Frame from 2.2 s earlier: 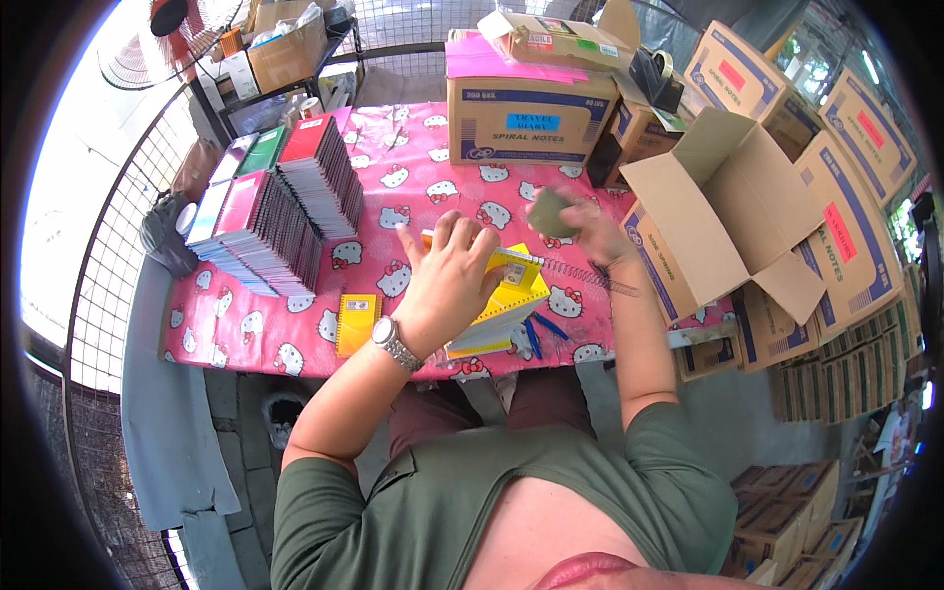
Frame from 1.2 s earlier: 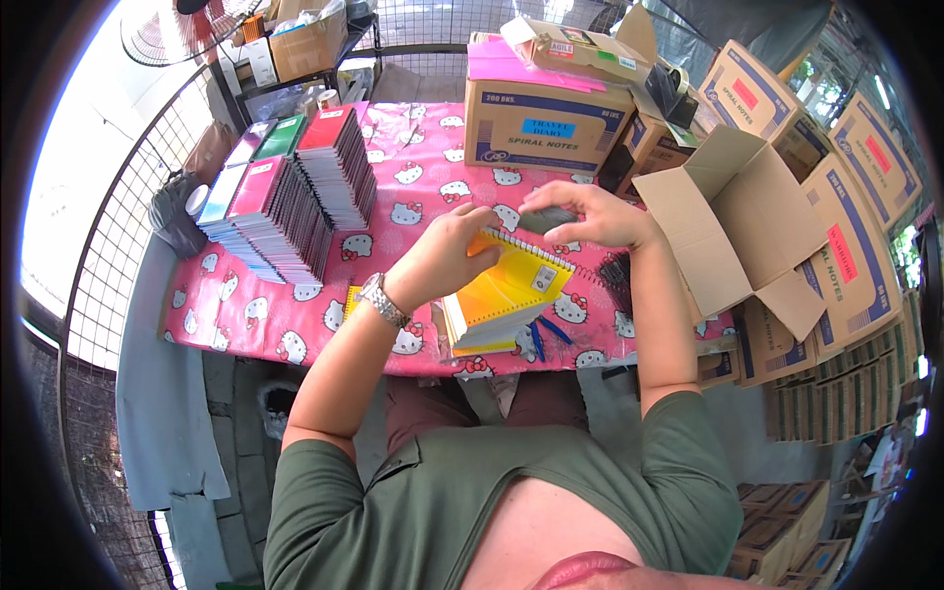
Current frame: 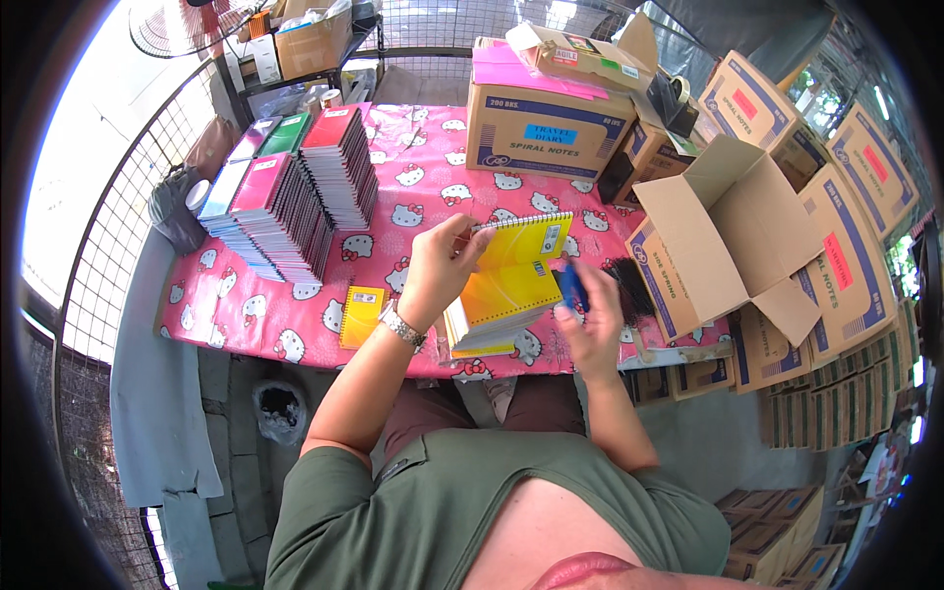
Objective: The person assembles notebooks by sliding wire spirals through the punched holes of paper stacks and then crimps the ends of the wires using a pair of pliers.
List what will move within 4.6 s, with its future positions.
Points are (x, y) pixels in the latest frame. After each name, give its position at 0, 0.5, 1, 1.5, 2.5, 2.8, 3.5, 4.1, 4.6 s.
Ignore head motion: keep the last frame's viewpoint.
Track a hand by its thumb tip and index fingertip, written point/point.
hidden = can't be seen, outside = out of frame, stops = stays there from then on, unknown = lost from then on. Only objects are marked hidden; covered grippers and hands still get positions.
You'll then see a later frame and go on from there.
blue-handled pliers: (571, 288) (508, 286) (578, 275) (544, 335) stops
yellow notebook: (522, 242) (525, 220) (427, 222) (383, 308) (367, 305) stops
yellow notebook: (506, 292) (506, 292) (506, 292) (506, 292) (524, 281) (519, 275) (523, 260) stops
left hand: (485, 237)/(481, 229) (481, 246)/(484, 227) (407, 232)/(410, 216) (411, 255)/(413, 237) (521, 313)/(524, 295) (522, 303)/(525, 287) (524, 262)/(528, 250) (543, 259)/(539, 247) (541, 278)/(549, 255)
right hand: (557, 308)/(581, 265) (511, 321)/(521, 271) (567, 301)/(570, 263) (598, 298)/(607, 289) (574, 278)/(573, 263) (582, 287)/(571, 281) (577, 267)/(571, 244) (572, 263)/(576, 253) (572, 276)/(575, 249)

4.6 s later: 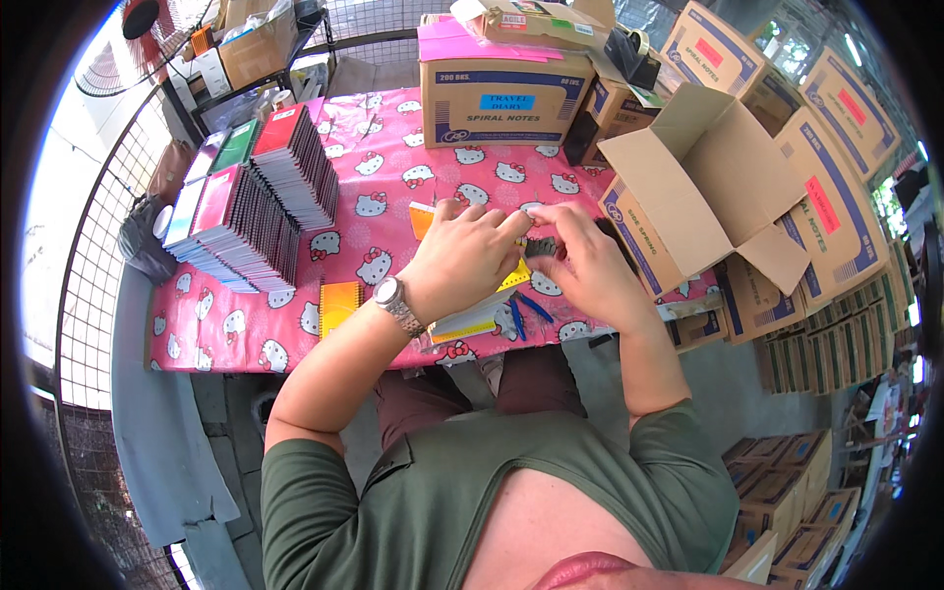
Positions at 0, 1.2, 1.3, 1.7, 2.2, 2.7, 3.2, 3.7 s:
blue-handled pliers: (522, 307) (522, 307) (522, 307) (522, 307) (522, 307) (541, 294) (469, 270) (479, 299)
dark green rubber pad: (540, 249) (540, 200) (533, 205) (525, 200) (530, 228) (536, 257) stops
yellow notebook: (469, 240) (495, 246) (494, 244) (496, 245) (500, 228) (491, 229) (500, 231) (474, 209)
black wire spiral: (553, 245) (536, 236) (523, 228) (512, 221) (505, 205) (500, 202) (501, 213) (487, 208)
left hand: (509, 252)/(513, 227) (473, 228)/(466, 207) (475, 226)/(469, 205) (479, 223)/(475, 200) (479, 211)/(471, 197) (465, 226)/(456, 208) (457, 238)/(454, 230) (432, 248)/(435, 226)
right hand: (541, 245)/(541, 217) (548, 218)/(519, 205) (553, 209)/(517, 198) (531, 208)/(502, 200) (522, 225)/(531, 211) (543, 299)/(554, 278) (490, 292)/(500, 242) (506, 296)/(485, 274)

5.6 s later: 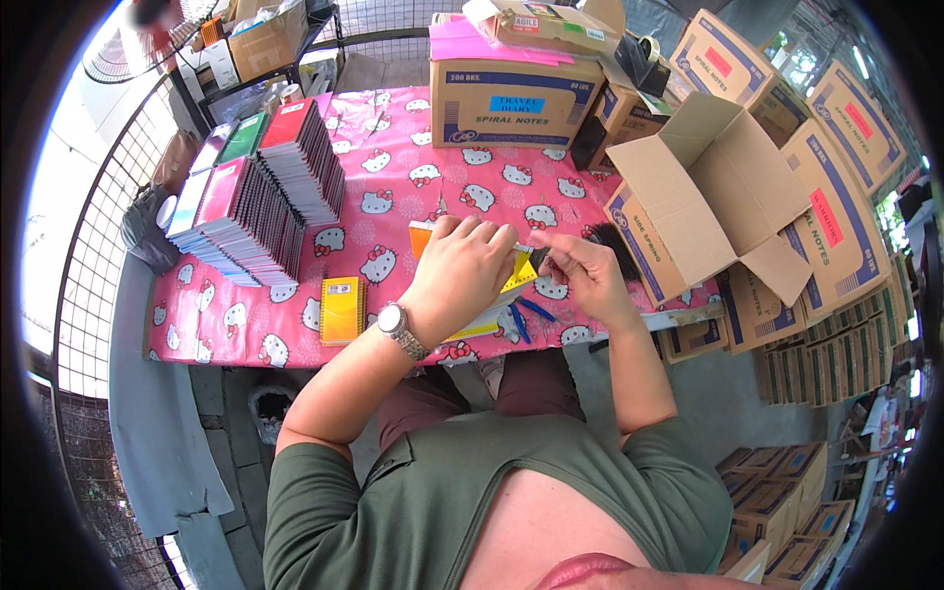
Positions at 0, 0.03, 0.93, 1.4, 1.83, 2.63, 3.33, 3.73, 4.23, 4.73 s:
blue-handled pliers: (524, 311) (524, 311) (524, 311) (524, 311) (524, 311) (519, 311) (473, 287) (545, 284) (524, 313) (524, 313)
dark green rubber pad: (541, 261) (541, 261) (530, 211) (550, 212) (536, 202) (544, 255) stops
yellow notebook: (472, 254) (471, 255) (478, 255) (484, 258) (482, 255) (486, 228) (474, 211) (341, 304) stops
yellow notebook: hidden hidden hidden (458, 287) (458, 287) (458, 287) (458, 287) (458, 287) (482, 256) (493, 258)
black wire spiral: (561, 260) (560, 260) (557, 270) (530, 251) (500, 234) (497, 204) (486, 205) hidden hidden hidden
left hand: (509, 255)/(508, 238) (510, 257)/(510, 238) (484, 260)/(477, 235) (459, 243)/(456, 218) (456, 239)/(453, 215) (454, 218)/(450, 219) (444, 242)/(444, 224) (350, 253)/(346, 253) (484, 265)/(478, 249) (505, 290)/(502, 271)
right hand: (547, 265)/(533, 234) (547, 264)/(535, 231) (537, 231)/(522, 207) (552, 240)/(516, 214) (536, 226)/(502, 206) (519, 311)/(534, 285) (495, 296)/(481, 266) (538, 289)/(547, 265) (590, 264)/(597, 260) (586, 230)/(582, 216)

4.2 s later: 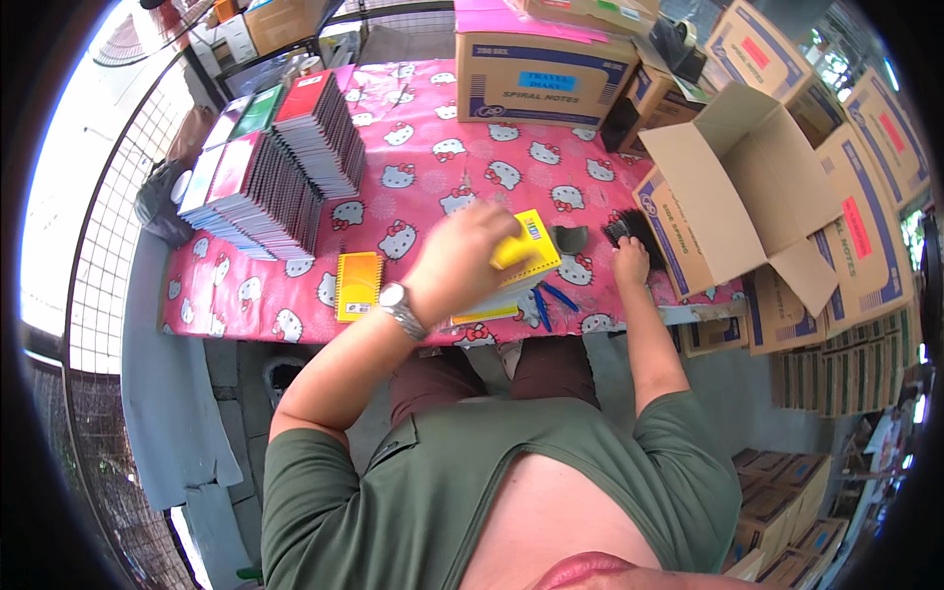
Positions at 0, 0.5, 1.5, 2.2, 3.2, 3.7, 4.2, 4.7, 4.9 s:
blue-handled pliers: (547, 298) (547, 298) (547, 298) (547, 298) (547, 298) (547, 298) (547, 298) (544, 293) (567, 293)
dark green rubber pad: (569, 237) (569, 237) (569, 237) (569, 237) (574, 215) (564, 204) (542, 196) (610, 268) (610, 268)
yellow notebook: (504, 251) (513, 248) (494, 221) (500, 233) (515, 241) (516, 243) (517, 232) (529, 208) (529, 208)
black wire spiral: hidden (615, 231) (593, 219) (591, 241) (573, 243) (533, 222) (523, 209) (529, 183) (531, 185)
left hand: (506, 248)/(500, 231) (526, 275)/(525, 255) (533, 215)/(532, 202) (536, 235)/(541, 217) (524, 242)/(522, 213) (493, 225)/(489, 198) (496, 215)/(486, 191) (488, 192)/(485, 192) (490, 202)/(482, 205)
right hand: (614, 249)/(622, 245) (613, 215)/(610, 200) (573, 218)/(571, 195) (571, 251)/(570, 220) (596, 237)/(565, 211) (599, 210)/(552, 184) (560, 213)/(549, 195) (538, 303)/(566, 274) (562, 300)/(576, 280)

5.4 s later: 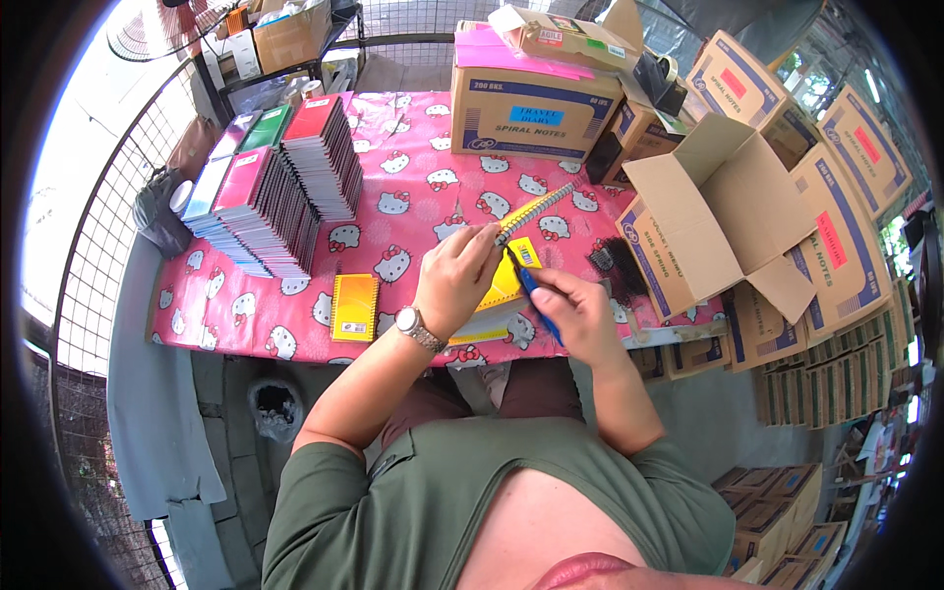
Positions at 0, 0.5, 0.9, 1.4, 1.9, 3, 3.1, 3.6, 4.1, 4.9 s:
blue-handled pliers: (531, 289) (539, 310) (525, 323) stops
dark green rubber pad: (597, 293) (597, 293) (597, 293) hidden hidden (596, 298) (591, 295) (586, 234) (535, 228) (567, 269)
yellow notebook: (531, 211) (355, 305) stops
yellow notebook: (501, 277) (501, 277) (501, 277) (515, 256) (519, 249) (478, 277) (477, 281) (494, 276) (500, 267) (503, 254)
black wire spiral: hidden hidden hidden (582, 246) (581, 260) (569, 294) (561, 292) (559, 262) (529, 244) (513, 224)
left hand: (495, 246)/(497, 229) (331, 305)/(326, 303) (441, 274)/(435, 261) (516, 278)/(518, 261) (525, 256)/(523, 241) (530, 274)/(534, 258) (528, 277)/(533, 258) (517, 260)/(509, 233) (481, 240)/(479, 217) (477, 233)/(471, 211)
right hand: (536, 301)/(532, 266) (534, 307)/(548, 299) (557, 269)/(570, 259) (573, 248)/(569, 239) (563, 254)/(553, 238) (586, 302)/(602, 292) (581, 304)/(595, 290) (594, 247)/(553, 228) (569, 239)/(533, 213) (563, 273)/(578, 257)

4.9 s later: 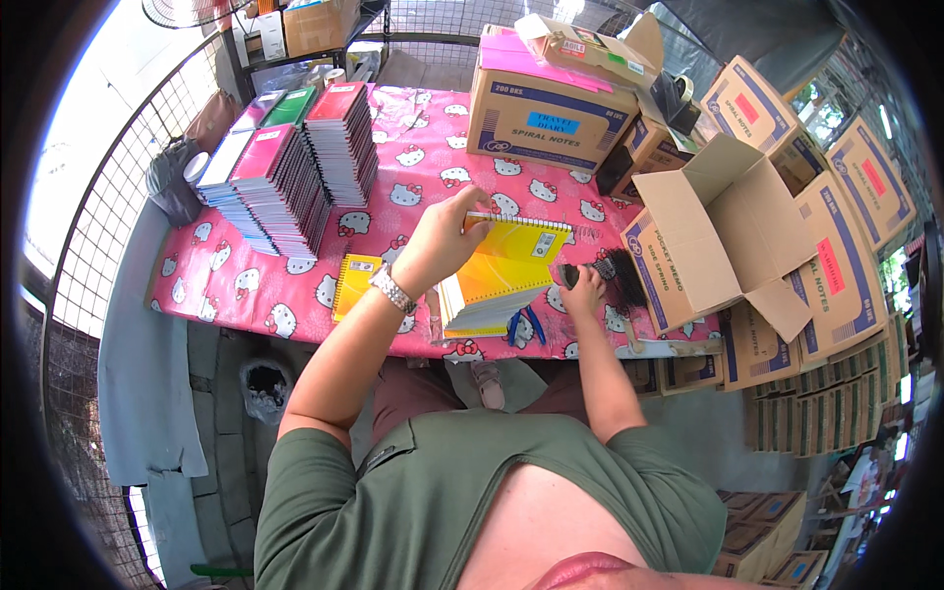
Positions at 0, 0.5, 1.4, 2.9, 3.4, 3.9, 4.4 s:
blue-handled pliers: (524, 322) (524, 322) (548, 271) (533, 325) stops
yellow notebook: (516, 240) (515, 239) (520, 229) (359, 294) (368, 283) stops
yellow notebook: (499, 277) (499, 277) (499, 277) (499, 277) (507, 259) (516, 265) (515, 257)
black wire spiral: hidden hidden hidden hidden hidden (593, 291) (613, 295)
left hand: (488, 227)/(484, 205) (496, 233)/(487, 208) (488, 237)/(482, 232) (368, 262)/(367, 245) (515, 299)/(519, 280) (513, 277)/(514, 270) (524, 255)/(526, 241)
right hand: (564, 279)/(581, 264) (529, 235)/(520, 212) (550, 299)/(565, 256) (552, 305)/(560, 284) (623, 281)/(630, 274) (574, 278)/(565, 264) (555, 269)/(539, 248)

